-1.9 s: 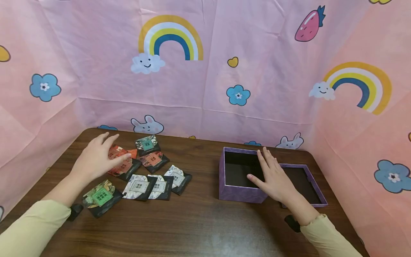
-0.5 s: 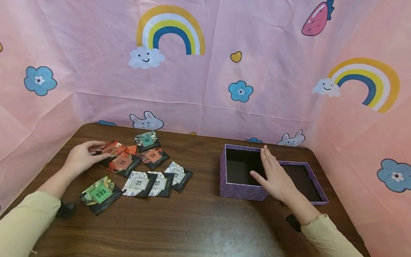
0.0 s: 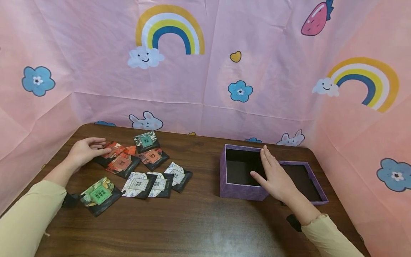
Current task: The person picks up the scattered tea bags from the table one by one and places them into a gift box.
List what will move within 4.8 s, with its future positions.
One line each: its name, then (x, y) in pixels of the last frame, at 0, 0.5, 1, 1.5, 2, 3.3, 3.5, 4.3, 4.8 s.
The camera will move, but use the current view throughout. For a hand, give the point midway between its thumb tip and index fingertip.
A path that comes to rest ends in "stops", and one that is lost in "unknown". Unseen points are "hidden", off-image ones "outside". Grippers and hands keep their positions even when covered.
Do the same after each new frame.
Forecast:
reddish-brown and black tea bag: (110, 152) (110, 152) (107, 151) (99, 150) (107, 139) (208, 136) (222, 139) (246, 158) (247, 163)
left hand: (101, 144) (106, 148) (98, 142) (90, 136) (97, 128) (194, 125) (208, 129) (235, 149) (238, 155)

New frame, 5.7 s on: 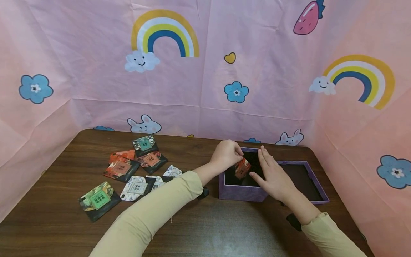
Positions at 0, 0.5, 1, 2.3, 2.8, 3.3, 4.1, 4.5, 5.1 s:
left hand: (236, 157) (233, 159) (232, 157) (164, 131) (135, 134) (117, 143) (105, 158) (110, 161) (113, 163)

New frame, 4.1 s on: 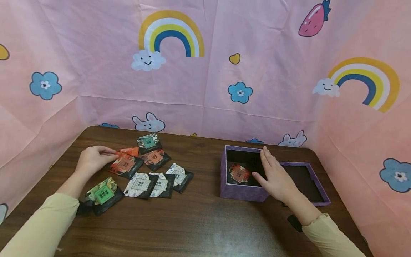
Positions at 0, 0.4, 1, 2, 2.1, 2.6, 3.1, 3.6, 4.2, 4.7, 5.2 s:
reddish-brown and black tea bag: (125, 165) (126, 165) (126, 165) (124, 161) (122, 160) (122, 150) (145, 145) (176, 142) (210, 141) (232, 145) (242, 155)
left hand: (110, 155) (114, 158) (118, 159) (115, 152) (114, 149) (112, 140) (136, 134) (170, 129) (206, 128) (228, 132) (238, 144)

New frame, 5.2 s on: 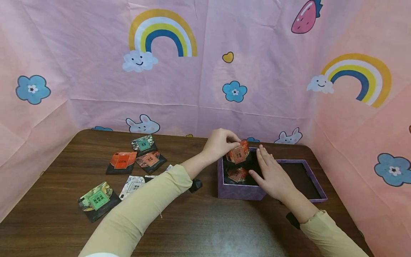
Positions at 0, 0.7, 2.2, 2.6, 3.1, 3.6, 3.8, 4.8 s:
reddish-brown and black tea bag: (238, 154) (239, 170) (236, 173) stops
left hand: (234, 143) (236, 162) (235, 158) (231, 154) (210, 143) (176, 136) (161, 136) (126, 148)

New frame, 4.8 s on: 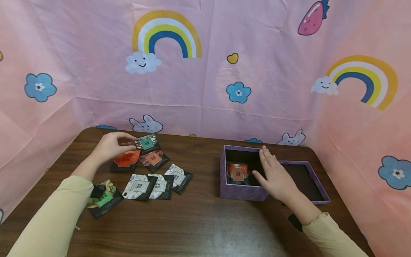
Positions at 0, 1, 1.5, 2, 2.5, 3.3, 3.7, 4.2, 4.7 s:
bright orange and black tea bag: (126, 160) (126, 160) (127, 159) (126, 158) (127, 158) (125, 156) (127, 155) (142, 147) (172, 145)
left hand: (130, 144) (121, 147) (123, 153) (123, 154) (124, 154) (118, 147) (118, 144) (132, 138) (163, 134)

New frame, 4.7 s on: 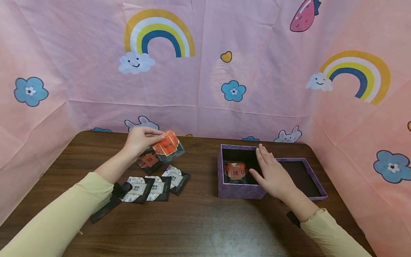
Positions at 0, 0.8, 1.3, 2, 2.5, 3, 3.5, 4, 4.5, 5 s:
bright orange and black tea bag: (168, 146) (222, 150) (235, 156) (238, 164) (238, 166) (236, 171) stops
left hand: (159, 135) (212, 138) (226, 144) (235, 156) (234, 157) (234, 161) (234, 160) (234, 157) (222, 148) (190, 137)

